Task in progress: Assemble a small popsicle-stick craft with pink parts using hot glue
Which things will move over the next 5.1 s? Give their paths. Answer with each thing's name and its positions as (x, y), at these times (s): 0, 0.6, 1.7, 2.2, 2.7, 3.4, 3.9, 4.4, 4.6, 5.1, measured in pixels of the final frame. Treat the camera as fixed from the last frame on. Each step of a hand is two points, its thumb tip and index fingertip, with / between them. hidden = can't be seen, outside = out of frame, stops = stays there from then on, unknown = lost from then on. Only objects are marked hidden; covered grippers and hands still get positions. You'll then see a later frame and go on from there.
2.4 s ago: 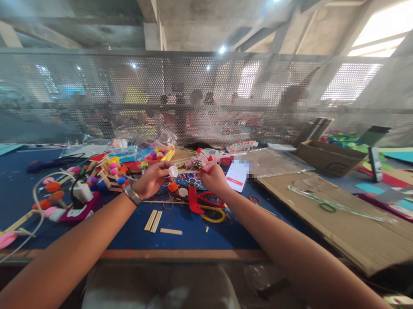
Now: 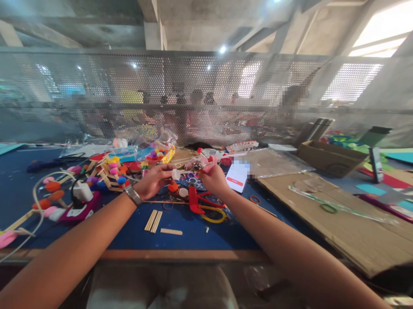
pink patterned hot glue gun: (204, 163) (203, 165) (186, 183) (191, 175) (203, 164) (203, 162) (205, 161) (205, 162) (204, 162) (201, 164)
white bottle cap: (176, 174) (176, 175) (166, 160) (167, 161) (174, 170) (176, 171) (177, 173) (179, 174) stops
white bottle cap: (183, 192) (183, 192) hidden hidden (189, 171) (190, 171) (189, 173) (187, 172) (186, 173) (185, 175)
left hand: (173, 172)/(175, 169) (174, 173)/(175, 169) (165, 161)/(164, 160) (165, 162)/(164, 159) (172, 169)/(173, 166) (174, 170)/(174, 167) (177, 173)/(176, 169) (179, 176)/(177, 171) stops
right hand: (200, 174)/(203, 178) (195, 174)/(197, 175) (182, 196)/(184, 193) (183, 187)/(185, 184) (185, 179)/(188, 173) (184, 176)/(188, 171) (186, 174)/(193, 171) (185, 180)/(192, 173) (185, 180)/(191, 172) (184, 184)/(187, 172)

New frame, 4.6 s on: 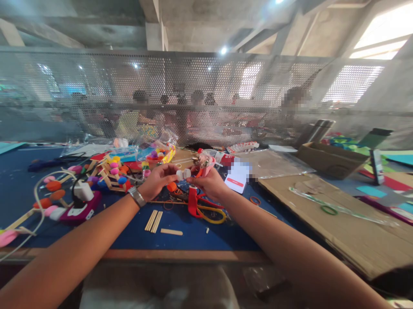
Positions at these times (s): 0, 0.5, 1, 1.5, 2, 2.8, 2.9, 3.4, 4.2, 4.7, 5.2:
pink patterned hot glue gun: (205, 162) (201, 165) (200, 167) (198, 168) (198, 168) (202, 163) (202, 163) (202, 163) (202, 162) (198, 165) (198, 165)
left hand: (180, 177)/(178, 171) (181, 178)/(179, 172) (180, 178)/(179, 172) (181, 179)/(180, 174) (182, 179)/(181, 174) (181, 178)/(180, 173) (182, 178)/(179, 173) (183, 179)/(180, 173) (183, 182)/(183, 169) stops

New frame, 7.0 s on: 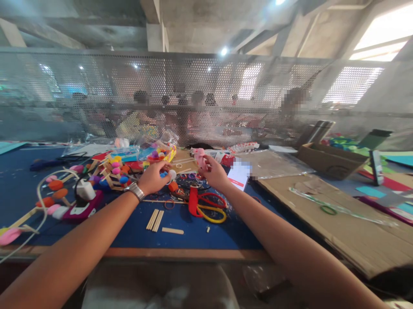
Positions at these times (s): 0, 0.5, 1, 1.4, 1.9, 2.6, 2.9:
pink patterned hot glue gun: (199, 157) (197, 165) (194, 168) stops
white bottle cap: (172, 174) (170, 172) (169, 169) (171, 171) (171, 174) (170, 184) hidden
white bottle cap: (174, 175) (171, 173) (171, 170) (174, 172) (173, 175) (172, 185) hidden
orange bottle cap: (173, 186) (173, 186) (173, 186) (176, 188) (184, 181) (181, 187) (181, 187)
left hand: (171, 174)/(172, 168) (169, 172)/(170, 168) (171, 171)/(171, 163) (175, 171)/(175, 168) (174, 176)/(174, 175) (169, 179)/(173, 178) (175, 186)/(169, 187)
right hand: (198, 170)/(198, 159) (201, 168)/(198, 162) (193, 175)/(187, 174) (175, 199)/(172, 189) (181, 188)/(179, 179) (187, 180)/(184, 177) (197, 173)/(197, 169)

